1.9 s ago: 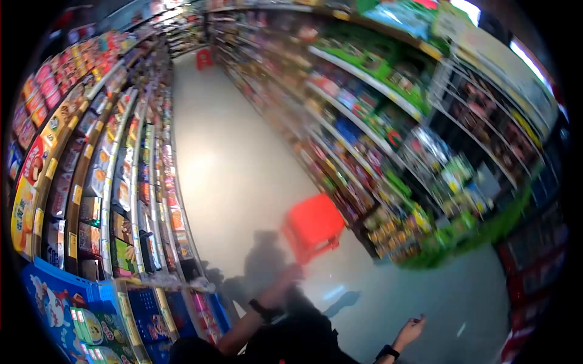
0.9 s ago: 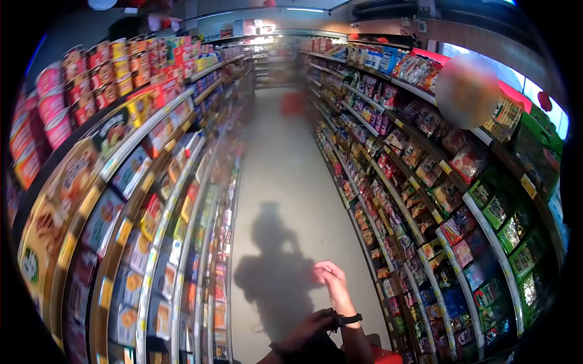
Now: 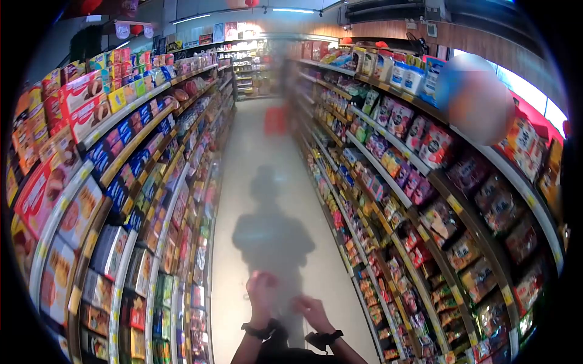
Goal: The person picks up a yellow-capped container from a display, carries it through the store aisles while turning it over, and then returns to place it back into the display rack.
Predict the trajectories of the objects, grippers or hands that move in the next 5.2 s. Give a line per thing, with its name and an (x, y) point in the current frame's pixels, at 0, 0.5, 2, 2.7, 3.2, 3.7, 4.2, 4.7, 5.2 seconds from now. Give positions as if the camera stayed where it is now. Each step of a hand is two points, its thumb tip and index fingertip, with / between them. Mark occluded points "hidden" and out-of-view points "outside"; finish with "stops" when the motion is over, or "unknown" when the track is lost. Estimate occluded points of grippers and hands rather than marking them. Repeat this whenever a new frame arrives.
yellow-capped jar with pink label: hidden hidden hidden (310, 87) (310, 87) (304, 87) (298, 87) (293, 87) (285, 90)
left hand: (264, 276)/(269, 275) (265, 174)/(268, 174) (271, 106)/(272, 107) (281, 95)/(282, 96) (291, 90)/(292, 91) (302, 87)/(305, 86) (303, 85)/(307, 86) (289, 92)/(293, 93) (286, 92)/(287, 95)
right hand: (294, 304)/(291, 302) (265, 205)/(265, 203) (293, 67)/(297, 66) (291, 61)/(297, 58) (295, 74)/(296, 74) (306, 90)/(309, 91) (305, 86)/(308, 84) (291, 86)/(294, 86) (284, 89)/(285, 89)

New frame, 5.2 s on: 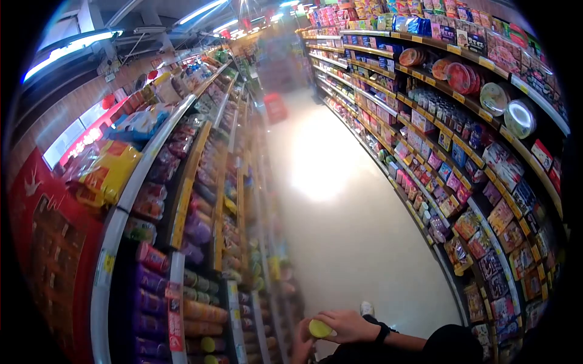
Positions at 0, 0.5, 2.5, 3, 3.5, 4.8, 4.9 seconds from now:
yellow-capped jar with pink label: (319, 329) (399, 206) hidden (315, 67) (310, 60) (299, 53) (299, 52)
left hand: (314, 328)/(312, 316) (338, 224)/(348, 213) unknown
right hand: (321, 335)/(316, 319) (395, 222)/(406, 206) unknown

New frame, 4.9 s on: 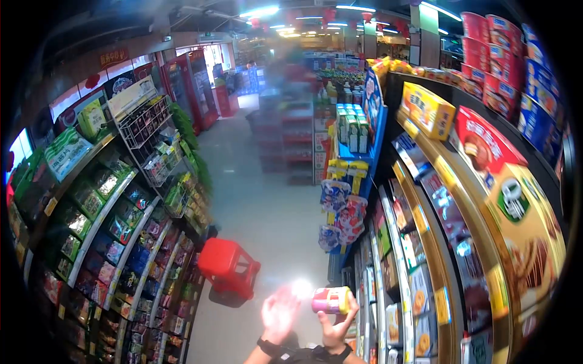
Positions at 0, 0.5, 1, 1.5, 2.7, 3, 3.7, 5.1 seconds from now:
yellow-capped jar with pink label: (332, 300) (279, 199) (284, 160) (294, 131) (284, 95) (284, 97) (284, 97) hidden
left hand: (275, 295)/(289, 285) (266, 200)/(275, 196) (277, 168)/(282, 169) (290, 138)/(292, 139) (285, 100)/(282, 99) (285, 103)/(284, 103) (281, 106)/(279, 106) (251, 187)/(250, 192)
right hand: (310, 314)/(337, 294) (275, 209)/(281, 195) (281, 162)/(287, 156) (290, 134)/(297, 131) (285, 102)/(288, 98) (286, 102)/(288, 100) (287, 100)/(287, 101) (266, 166)/(268, 171)

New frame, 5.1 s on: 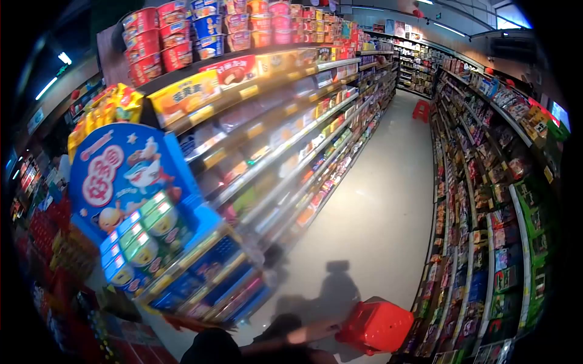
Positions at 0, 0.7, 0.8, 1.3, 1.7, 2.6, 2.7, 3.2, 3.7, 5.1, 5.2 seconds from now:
left hand: (338, 331)/(342, 327) (352, 205)/(351, 209) (349, 199)/(348, 201) (361, 158)/(359, 163) (381, 140)/(380, 143) (406, 121)/(405, 124) (409, 118)/(408, 120) (415, 114)/(415, 116) (424, 96)/(425, 97) (439, 93)/(440, 94) (440, 93)/(441, 94)
right hand: (298, 354)/(297, 350) (345, 232)/(342, 232) (345, 218)/(341, 219) (363, 164)/(363, 169) (385, 139)/(383, 141) (412, 108)/(410, 109) (412, 112)/(412, 115) (419, 106)/(418, 108) (425, 101)/(425, 102) (439, 95)/(441, 95) (442, 95)/(444, 95)

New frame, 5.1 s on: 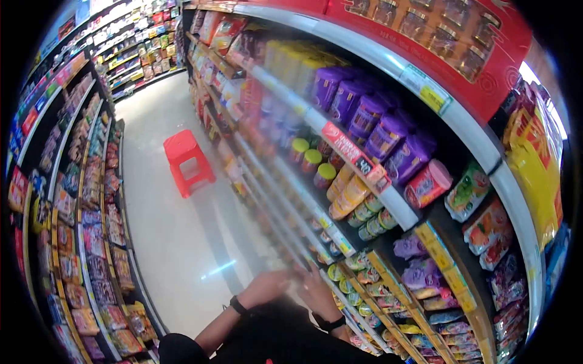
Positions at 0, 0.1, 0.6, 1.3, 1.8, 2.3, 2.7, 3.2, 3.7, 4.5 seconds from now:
yellow-capped jar with purple-pink label: (324, 176) (324, 176) (324, 176) (324, 176) (322, 175) (287, 252) (291, 359) outside outside hidden
left hand: (289, 285)/(293, 276) (290, 264)/(293, 255) (306, 185)/(312, 177) (295, 169)/(311, 163) (307, 173)/(317, 171) (304, 246)/(298, 255) (288, 347)/(284, 349) outside unknown
right hand: (300, 289)/(302, 269) (302, 262)/(306, 240) (304, 196)/(318, 184) (288, 167)/(309, 164) (305, 180)/(321, 181) (276, 258)/(300, 258) (289, 361)/outside outside unknown

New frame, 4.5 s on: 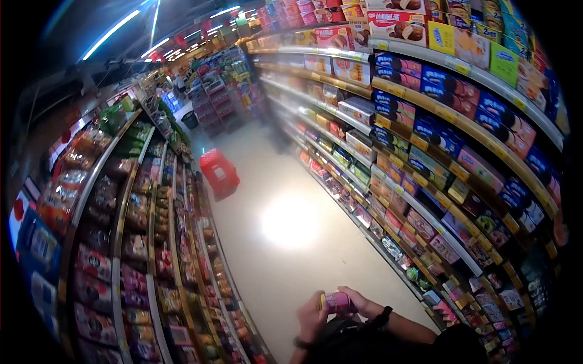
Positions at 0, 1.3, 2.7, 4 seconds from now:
yellow-capped jar with purple-pink label: (336, 303) (261, 127) (224, 101) (208, 87)
left hand: (328, 300)/(324, 293) (257, 131)/(264, 133) (222, 103)/(224, 106) (209, 86)/(208, 88)
right hand: (340, 287)/(332, 306) (264, 123)/(257, 117) (221, 96)/(222, 98) (209, 88)/(209, 86)

